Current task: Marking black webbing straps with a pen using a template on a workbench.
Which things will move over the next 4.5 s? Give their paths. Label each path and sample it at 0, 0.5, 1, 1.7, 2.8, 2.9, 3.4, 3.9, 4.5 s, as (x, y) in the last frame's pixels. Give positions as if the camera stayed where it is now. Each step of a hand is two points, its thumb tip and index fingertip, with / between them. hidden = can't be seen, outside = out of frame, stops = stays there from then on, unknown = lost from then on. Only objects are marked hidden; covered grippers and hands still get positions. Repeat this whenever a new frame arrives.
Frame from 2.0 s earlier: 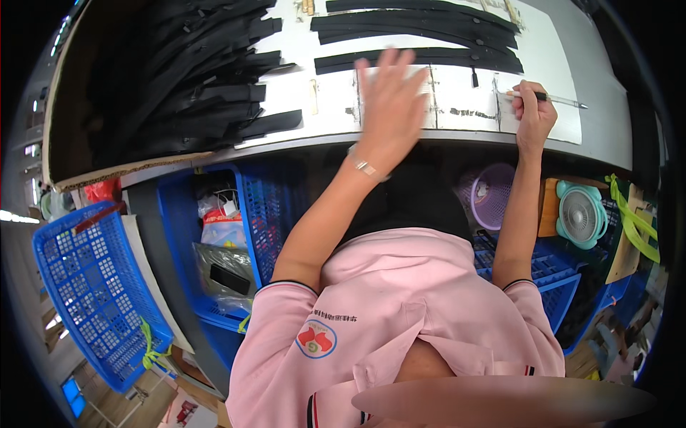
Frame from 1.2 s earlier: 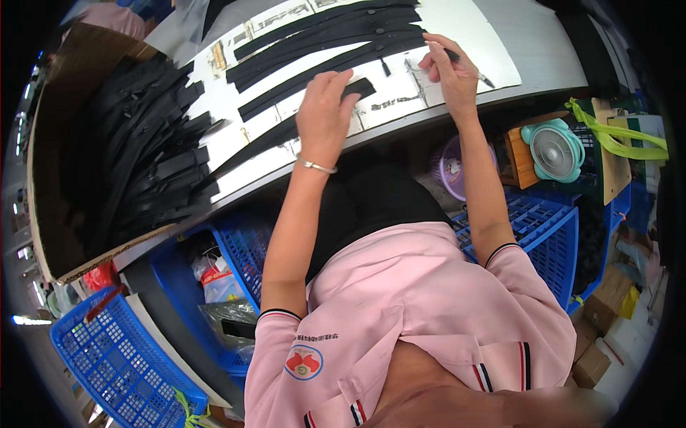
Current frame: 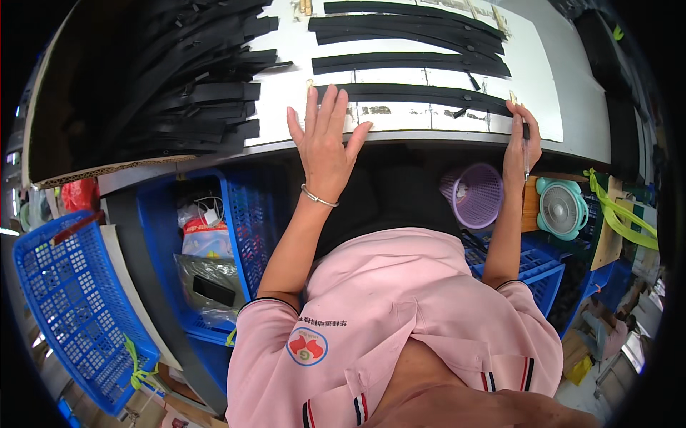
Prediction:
clear pen with black grip: (525, 144) (405, 70) (396, 74) (396, 78) (459, 81) (457, 82) (474, 86) (521, 92) (509, 89)
right hand: (514, 115)/(514, 103) (371, 74)/(369, 74) (363, 78)/(368, 83) (369, 89)/(368, 94) (433, 80)/(431, 84) (432, 84)/(430, 87) (445, 89)/(438, 95) (497, 83)/(489, 88) (490, 83)/(484, 89)

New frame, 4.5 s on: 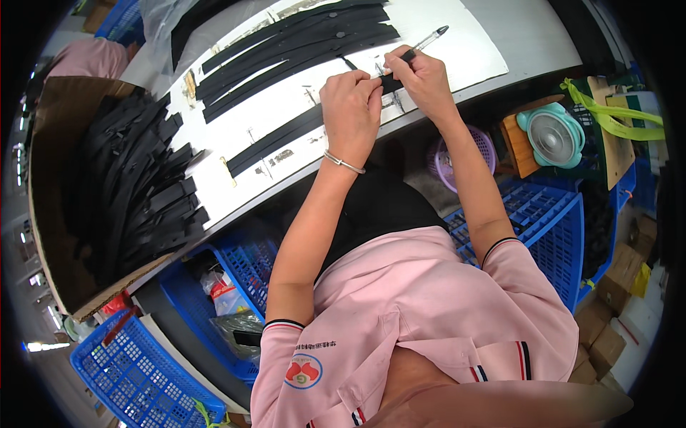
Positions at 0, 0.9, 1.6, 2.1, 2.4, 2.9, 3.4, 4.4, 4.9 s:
clear pen with black grip: (414, 50) (407, 54) (394, 46) (386, 51) (424, 47) (435, 50) (437, 49) (428, 61) (377, 155)
black zipper strap: (298, 63) (298, 63) (290, 61) (250, 38) hidden hidden hidden hidden hidden
bunch of black zipper straps: (292, 46) (292, 46) (289, 40) (254, 21) (275, 20) stops
black zipper strap: (327, 111) (327, 111) (289, 75) (251, 45) hidden hidden hidden hidden hidden
black zipper strap: hidden hidden hidden hidden hidden hidden hidden (240, 138) (267, 131)
left hand: (379, 91)/(378, 85) (378, 89)/(376, 82) (325, 51)/(317, 19) (280, 43)/(261, 22) (296, 141)/(295, 120) (214, 233)/(207, 208) (205, 218)/(202, 194) (334, 117)/(333, 109) (293, 142)/(280, 121)
right hand: (389, 57)/(389, 65) (388, 68)/(391, 77) (380, 64)/(391, 76) (373, 66)/(379, 75) (391, 62)/(387, 66) (405, 56)/(401, 60) (405, 54)/(401, 59) (403, 53)/(395, 45) (363, 120)/(354, 105)

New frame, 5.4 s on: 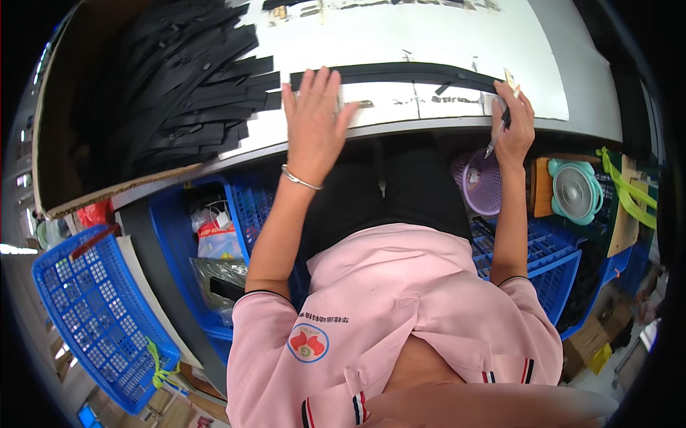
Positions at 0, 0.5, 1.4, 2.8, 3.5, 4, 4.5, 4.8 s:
clear pen with black grip: (498, 128) (509, 129) (381, 71) (456, 65) (448, 67) (445, 72) (517, 72) (515, 73)
black zipper strap: (401, 72) (408, 85) stops
left hand: (348, 104)/(334, 72) (349, 132)/(324, 97) (354, 130)/(326, 96) (352, 130)/(325, 96) (405, 96)/(405, 85) (404, 94)/(404, 87) (401, 93)/(400, 87) (429, 93)/(427, 85)
right hand: (496, 100)/(499, 87) (505, 101)/(508, 89) (347, 79)/(349, 81) (426, 62)/(423, 71) (421, 64)/(420, 70) (419, 74)/(421, 84) (487, 66)/(477, 71) (490, 64)/(482, 72)

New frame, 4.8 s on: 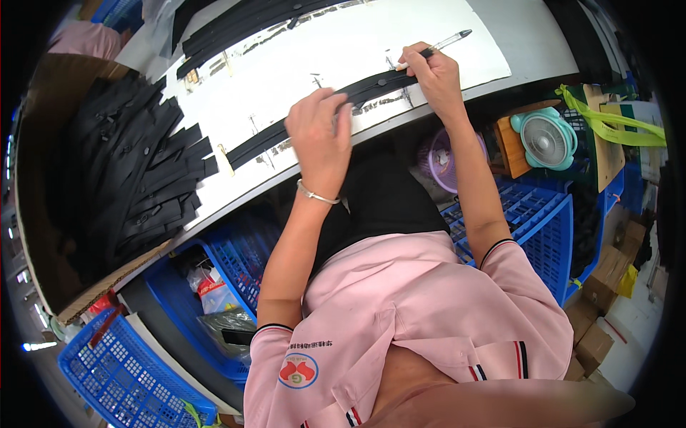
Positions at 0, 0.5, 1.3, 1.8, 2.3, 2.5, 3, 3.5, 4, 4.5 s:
clear pen with black grip: (433, 49) (420, 53) (386, 33) (386, 23) (386, 23) (386, 23) (423, 57) (448, 50) (441, 48) (424, 65)
black zipper strap: (337, 100) (337, 100) (320, 95) (272, 112) (217, 6) (226, 10) hidden hidden hidden hidden
black zipper strap: hidden hidden hidden hidden hidden hidden hidden hidden (142, 198) (241, 138)
left hand: (348, 107)/(344, 99) (388, 86)/(387, 80) (373, 82)/(370, 74) (326, 75)/(306, 44) outside (255, 9)/outside (220, 158)/(217, 136) (190, 181)/(182, 162) (201, 151)/(197, 145) (339, 122)/(324, 94)
right hand: (404, 50)/(400, 61) (397, 54)/(395, 63) (376, 62)/(379, 65) (376, 46)/(377, 55) (378, 43)/(378, 55) (377, 44)/(378, 55) (402, 53)/(395, 57) (409, 50)/(402, 56) (410, 51)/(403, 57) (397, 60)/(389, 48)

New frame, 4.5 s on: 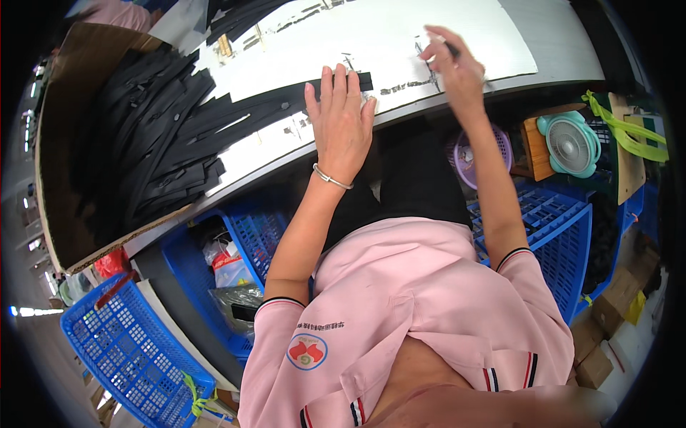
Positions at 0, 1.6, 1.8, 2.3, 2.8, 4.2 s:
clear pen with black grip: (456, 53) (478, 103) (477, 104) (458, 94) (331, 76) (407, 53)
black zipper strap: (273, 108) (364, 83) stops
left hand: (371, 101)/(357, 73) (364, 132)/(341, 97) (325, 139)/(295, 111) (327, 137)/(294, 107) (331, 136)/(287, 108) (329, 137)/(287, 111)
right hand: (429, 46)/(422, 35) (461, 79)/(460, 62) (463, 78)/(461, 62) (424, 70)/(417, 50) (300, 91)/(308, 97) (372, 57)/(370, 66)

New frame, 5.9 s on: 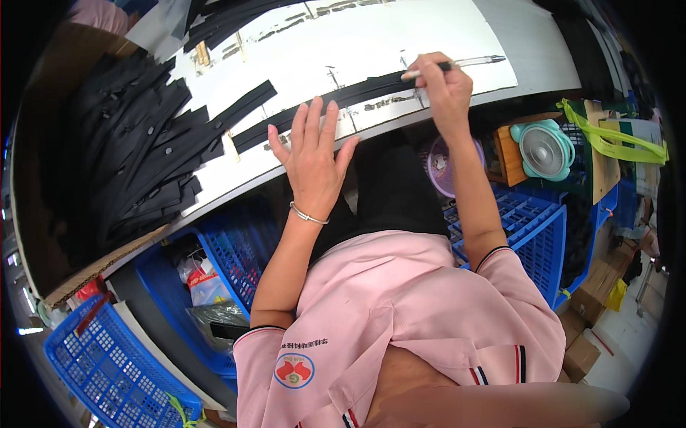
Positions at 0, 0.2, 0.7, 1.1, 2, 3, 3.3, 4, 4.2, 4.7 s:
clear pen with black grip: (452, 65) (454, 60) (442, 60) (433, 63) (460, 69) (409, 126) (440, 122) (457, 107) (471, 105) (471, 100)
black zipper strap: (191, 147) (191, 147) (191, 147) (191, 147) (191, 147) (275, 134) (313, 107) (317, 108) (319, 108) (324, 103)
left hand: (353, 140)/(334, 107) (353, 137)/(334, 107) (401, 87)/(398, 77) (400, 88)/(397, 79) (339, 99)/(330, 78) (376, 115)/(367, 88) (361, 130)/(340, 95) (308, 158)/(273, 127) (307, 159)/(271, 127) unknown
right hand: (417, 62)/(408, 70) (426, 55)/(417, 62) (418, 57)/(411, 63) (411, 60)/(408, 64) (432, 62)/(424, 68) (390, 105)/(389, 82) (417, 103)/(421, 76) (435, 93)/(435, 67) (455, 83)/(457, 63) (453, 77)/(453, 68)

